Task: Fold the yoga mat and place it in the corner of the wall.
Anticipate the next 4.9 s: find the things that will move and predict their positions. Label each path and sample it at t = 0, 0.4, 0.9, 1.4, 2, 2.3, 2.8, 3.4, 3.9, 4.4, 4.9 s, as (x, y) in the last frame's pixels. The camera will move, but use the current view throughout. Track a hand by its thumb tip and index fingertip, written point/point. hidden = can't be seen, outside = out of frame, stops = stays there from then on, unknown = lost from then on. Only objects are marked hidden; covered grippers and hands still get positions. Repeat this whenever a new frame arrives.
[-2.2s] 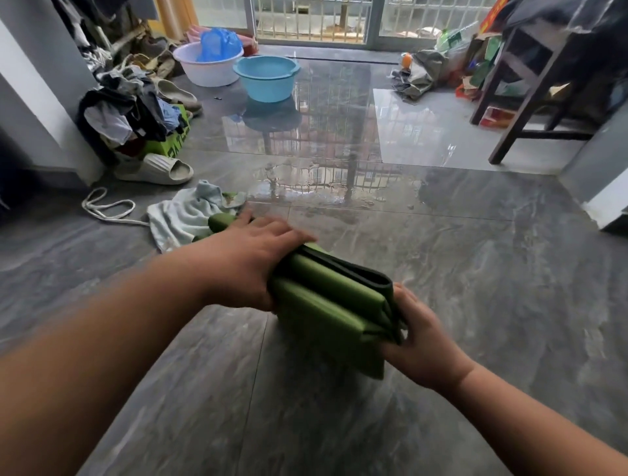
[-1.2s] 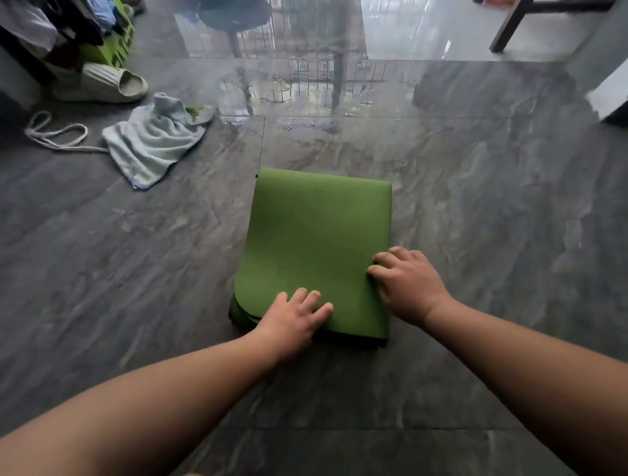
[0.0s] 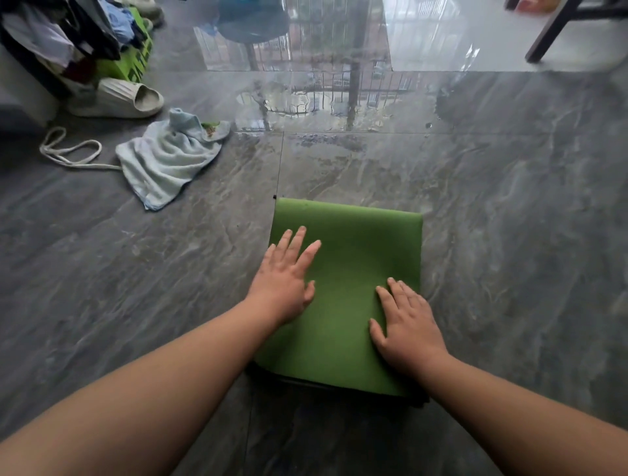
green yoga mat: (341, 292) (346, 297) (346, 297) (345, 291) (345, 293) (343, 292) (352, 302) (358, 284) hidden hidden hidden
left hand: (314, 278)/(316, 237) (325, 245)/(320, 206) (328, 251)/(322, 215) (309, 315)/(304, 277) (296, 323)/(273, 287) (285, 308)/(263, 303) (293, 310)/(280, 322) (240, 289)/(230, 297) unknown
right hand: (370, 317)/(380, 281) (378, 244)/(400, 213) (386, 251)/(397, 216) (374, 329)/(389, 288) (382, 341)/(407, 310) (393, 318)/(415, 310) (413, 310)/(423, 305) (481, 314)/(474, 299) unknown

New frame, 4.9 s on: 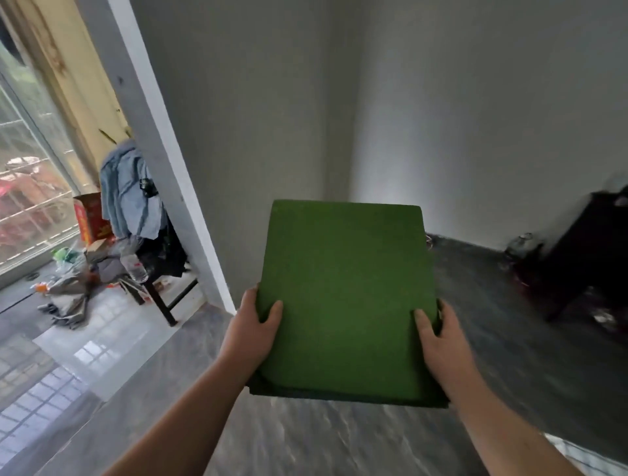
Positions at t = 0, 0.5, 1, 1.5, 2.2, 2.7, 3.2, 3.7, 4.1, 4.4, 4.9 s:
green yoga mat: (347, 299) (356, 249) (348, 208) (358, 193) (354, 189) (353, 225) (358, 249) stops
left hand: (280, 299)/(265, 287) (319, 225)/(307, 221) (315, 173)/(308, 170) (334, 158)/(330, 156) (337, 155)/(333, 155) (342, 199)/(339, 198) (343, 228)/(341, 226) (344, 231)/(342, 230) (344, 230)/(341, 229) (344, 214)/(343, 214) (346, 150)/(345, 152)
right hand: (418, 309)/(435, 296) (413, 230)/(420, 228) (378, 181)/(386, 183) (384, 166)/(389, 167) (373, 160)/(377, 163) (370, 206)/(373, 208) (369, 236)/(374, 237) (369, 237)/(374, 239) (370, 235)/(375, 239) (369, 219)/(373, 221) (362, 148)/(364, 150)

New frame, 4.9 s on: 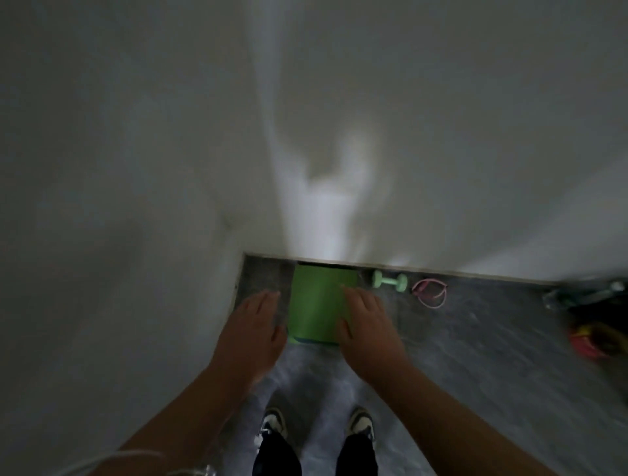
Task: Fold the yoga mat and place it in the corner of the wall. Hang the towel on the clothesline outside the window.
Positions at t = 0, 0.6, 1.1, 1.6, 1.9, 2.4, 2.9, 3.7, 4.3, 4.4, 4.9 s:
left hand: (277, 324)/(271, 301) (214, 418)/(186, 346) unknown
right hand: (343, 319)/(344, 292) (360, 387)/(355, 299) outside unknown

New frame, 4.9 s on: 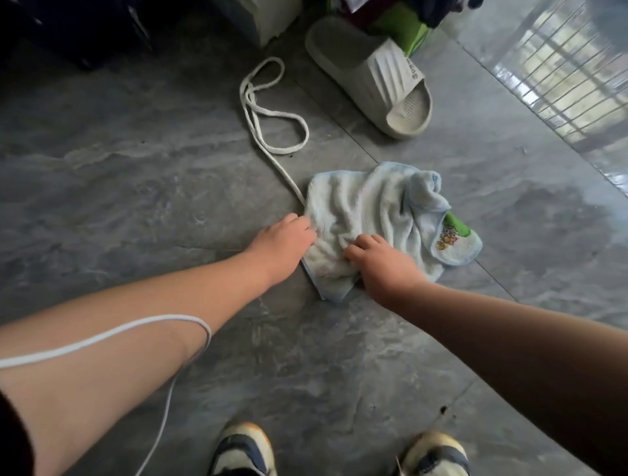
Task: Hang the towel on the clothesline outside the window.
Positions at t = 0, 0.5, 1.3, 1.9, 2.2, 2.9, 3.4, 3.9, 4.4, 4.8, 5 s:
light blue cartoon towel: (383, 221) (440, 303) hidden hidden hidden hidden hidden hidden hidden hidden hidden
left hand: (307, 240)/(307, 242) (321, 265)/(336, 260) unknown
right hand: (363, 271)/(349, 255) outside/(603, 295) unknown

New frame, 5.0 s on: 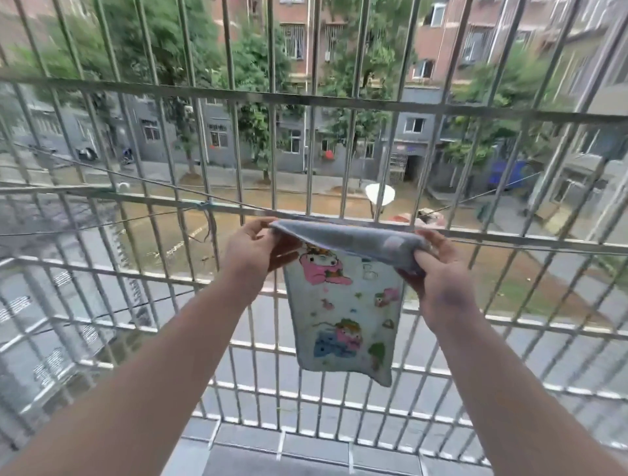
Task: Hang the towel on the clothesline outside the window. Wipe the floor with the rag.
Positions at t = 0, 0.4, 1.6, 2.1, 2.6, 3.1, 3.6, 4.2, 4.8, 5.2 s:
light blue cartoon towel: (343, 299) (330, 219) (316, 249) (313, 241) (309, 250) (316, 283) hidden hidden hidden hidden
left hand: (274, 228)/(284, 228) (289, 155)/(294, 160) (305, 235)/(311, 227) (289, 211)/(302, 216) (305, 229)/(319, 211) (447, 460)/(469, 402) unknown
right hand: (415, 257)/(416, 233) (405, 178)/(395, 171) (371, 238)/(360, 234) (391, 239)/(388, 243) (397, 256)/(400, 234) outside unknown

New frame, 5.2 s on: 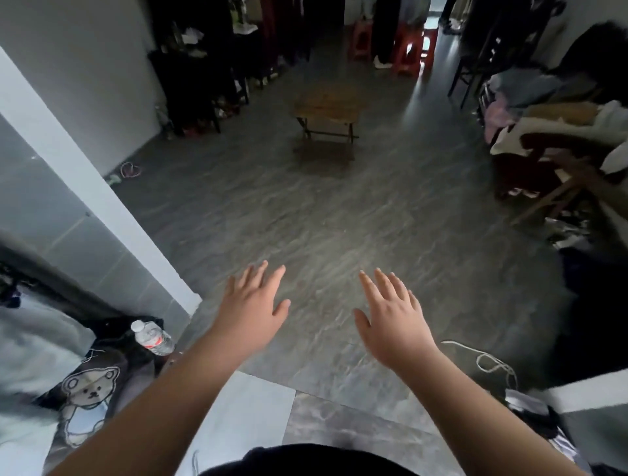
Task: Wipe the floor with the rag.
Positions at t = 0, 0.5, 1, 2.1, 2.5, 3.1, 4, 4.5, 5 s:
yellow-green rag: hidden (198, 54) (198, 54) (198, 54) (198, 54) (198, 54) (198, 54) (196, 48) (179, 26)
left hand: (285, 301)/(279, 267) (236, 181)/(228, 163) (207, 107)/(200, 95) (173, 40)/(166, 33) (176, 29)/(171, 22) (178, 22)/(174, 17) (195, 52)/(194, 54) (196, 52)/(193, 51) (181, 32)/(173, 31)
right hand: (355, 308)/(365, 270) (280, 175)/(285, 153) (237, 103)/(241, 89) (190, 33)/(191, 25) (193, 26)/(193, 18) (189, 17)/(189, 12) (199, 49)/(196, 49) (197, 47)/(197, 49) (177, 19)/(174, 22)

